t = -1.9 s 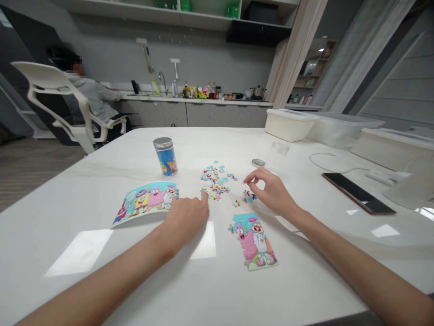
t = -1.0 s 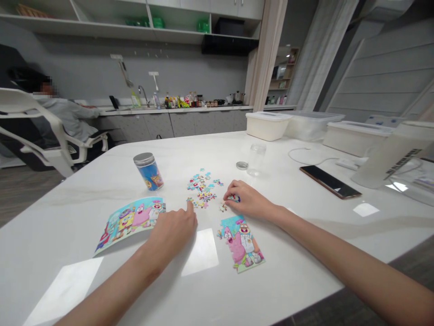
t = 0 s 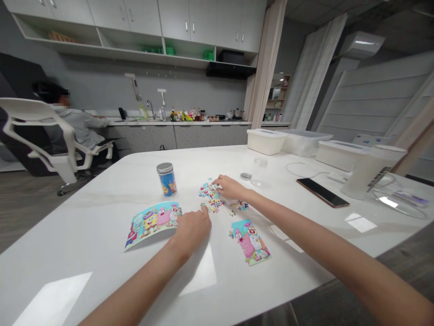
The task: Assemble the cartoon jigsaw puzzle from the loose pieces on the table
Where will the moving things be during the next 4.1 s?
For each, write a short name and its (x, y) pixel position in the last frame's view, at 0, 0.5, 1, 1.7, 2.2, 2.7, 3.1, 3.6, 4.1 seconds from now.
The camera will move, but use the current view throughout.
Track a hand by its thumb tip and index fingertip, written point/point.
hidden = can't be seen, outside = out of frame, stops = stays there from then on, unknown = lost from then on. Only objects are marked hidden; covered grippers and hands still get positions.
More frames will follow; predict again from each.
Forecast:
green and white jigsaw piece: hidden (213, 181) (222, 199) (222, 198) (225, 205) (234, 231) (245, 259) hidden hidden
left hand: (205, 217)/(202, 214) (205, 218)/(205, 209) (222, 204)/(221, 207) (225, 206)/(225, 211) (229, 211)/(224, 217) (227, 231)/(222, 241) (236, 258)/(229, 274) (243, 267)/(236, 278) (243, 270)/(236, 278)
right hand: (219, 189)/(212, 186) (216, 186)/(214, 187) (223, 199)/(225, 201) (229, 193)/(225, 195) (227, 203)/(225, 203) (234, 224)/(236, 229) (250, 248)/(249, 246) stops

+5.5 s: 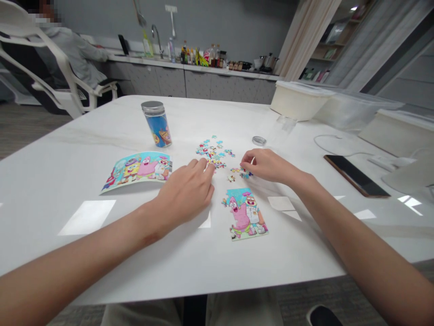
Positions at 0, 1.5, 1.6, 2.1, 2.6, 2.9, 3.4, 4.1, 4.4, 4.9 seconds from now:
light blue jigsaw piece: (245, 175) (232, 172) stops
left hand: (209, 179)/(208, 179) (221, 189)/(218, 179) (221, 189)/(221, 179) (221, 188)/(221, 176) (221, 189)/(219, 178) (220, 188)/(216, 183) (220, 189)/(214, 185) (221, 189)/(219, 180) (219, 188)/(214, 181) (219, 188)/(213, 182)
right hand: (241, 167)/(243, 170) (239, 171)/(232, 172) (239, 169)/(232, 167) (239, 169)/(235, 170) (238, 168)/(232, 167) (239, 169)/(235, 171) (238, 168)/(231, 170) (237, 170)/(234, 170) (235, 170)/(237, 171) (241, 166)/(233, 168)

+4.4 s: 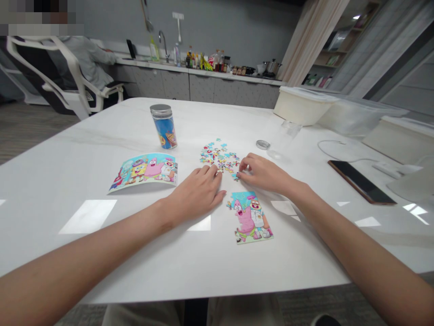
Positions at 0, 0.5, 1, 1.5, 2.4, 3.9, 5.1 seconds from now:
left hand: (224, 191)/(219, 183) (224, 191)/(217, 184) (223, 190)/(214, 182) (224, 190)/(220, 171) (226, 191)/(224, 183) (219, 184)/(222, 188) (221, 185)/(224, 188)
right hand: (240, 173)/(241, 174) (245, 170)/(237, 171) (235, 177)/(235, 176) (241, 172)/(234, 173) (236, 175)/(234, 178) (233, 183)/(227, 186) (230, 187)/(227, 187)

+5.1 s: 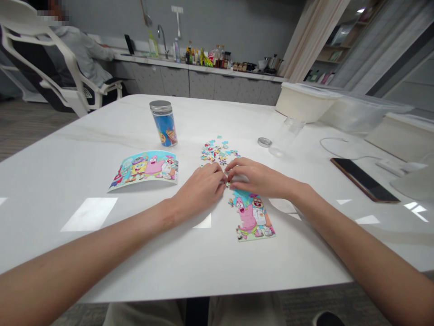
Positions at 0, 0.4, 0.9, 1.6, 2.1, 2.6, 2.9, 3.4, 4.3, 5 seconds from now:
multicolored jigsaw edge piece: (228, 185) (227, 184) (229, 182) (225, 182) (227, 183) (227, 180) (227, 178) (227, 175) (227, 173) (229, 176)
left hand: (222, 183)/(226, 186) (221, 183)/(224, 185) (226, 184)/(227, 182) (222, 183)/(224, 182) (225, 184)/(224, 182) (223, 186)/(224, 184) (223, 185)/(223, 183) (225, 175)/(217, 172) (228, 176)/(224, 173) (228, 175)/(226, 175)
right hand: (232, 185)/(229, 185) (232, 185)/(229, 184) (236, 180)/(232, 183) (230, 185)/(229, 187) (230, 187)/(229, 188) (231, 185)/(229, 188) (232, 180)/(229, 187) (232, 177)/(222, 169) (232, 172)/(228, 172) (234, 172)/(229, 175)

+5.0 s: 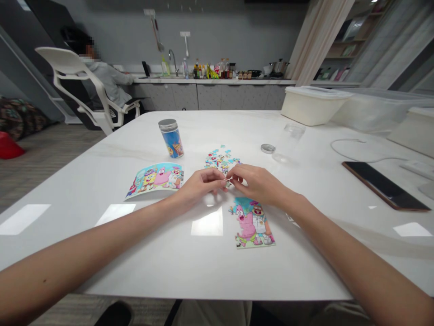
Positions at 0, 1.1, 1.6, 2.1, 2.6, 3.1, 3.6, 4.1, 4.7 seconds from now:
multicolored jigsaw edge piece: (229, 184) (229, 239) (229, 240) (228, 241) (228, 240) (229, 237) (225, 240) stops
left hand: (227, 184)/(225, 183) (227, 235)/(230, 238) (226, 234)/(229, 243) (226, 236)/(226, 243) (223, 243)/(224, 239) (228, 240)/(226, 236) (222, 205)/(217, 209) (212, 188)/(213, 184) (214, 189)/(215, 182)
right hand: (234, 181)/(229, 183) (245, 227)/(253, 223) (243, 236)/(250, 228) (242, 235)/(250, 226) (242, 237)/(250, 226) (243, 236)/(250, 226) (242, 238)/(248, 226) (247, 175)/(243, 173) (244, 172)/(240, 171)

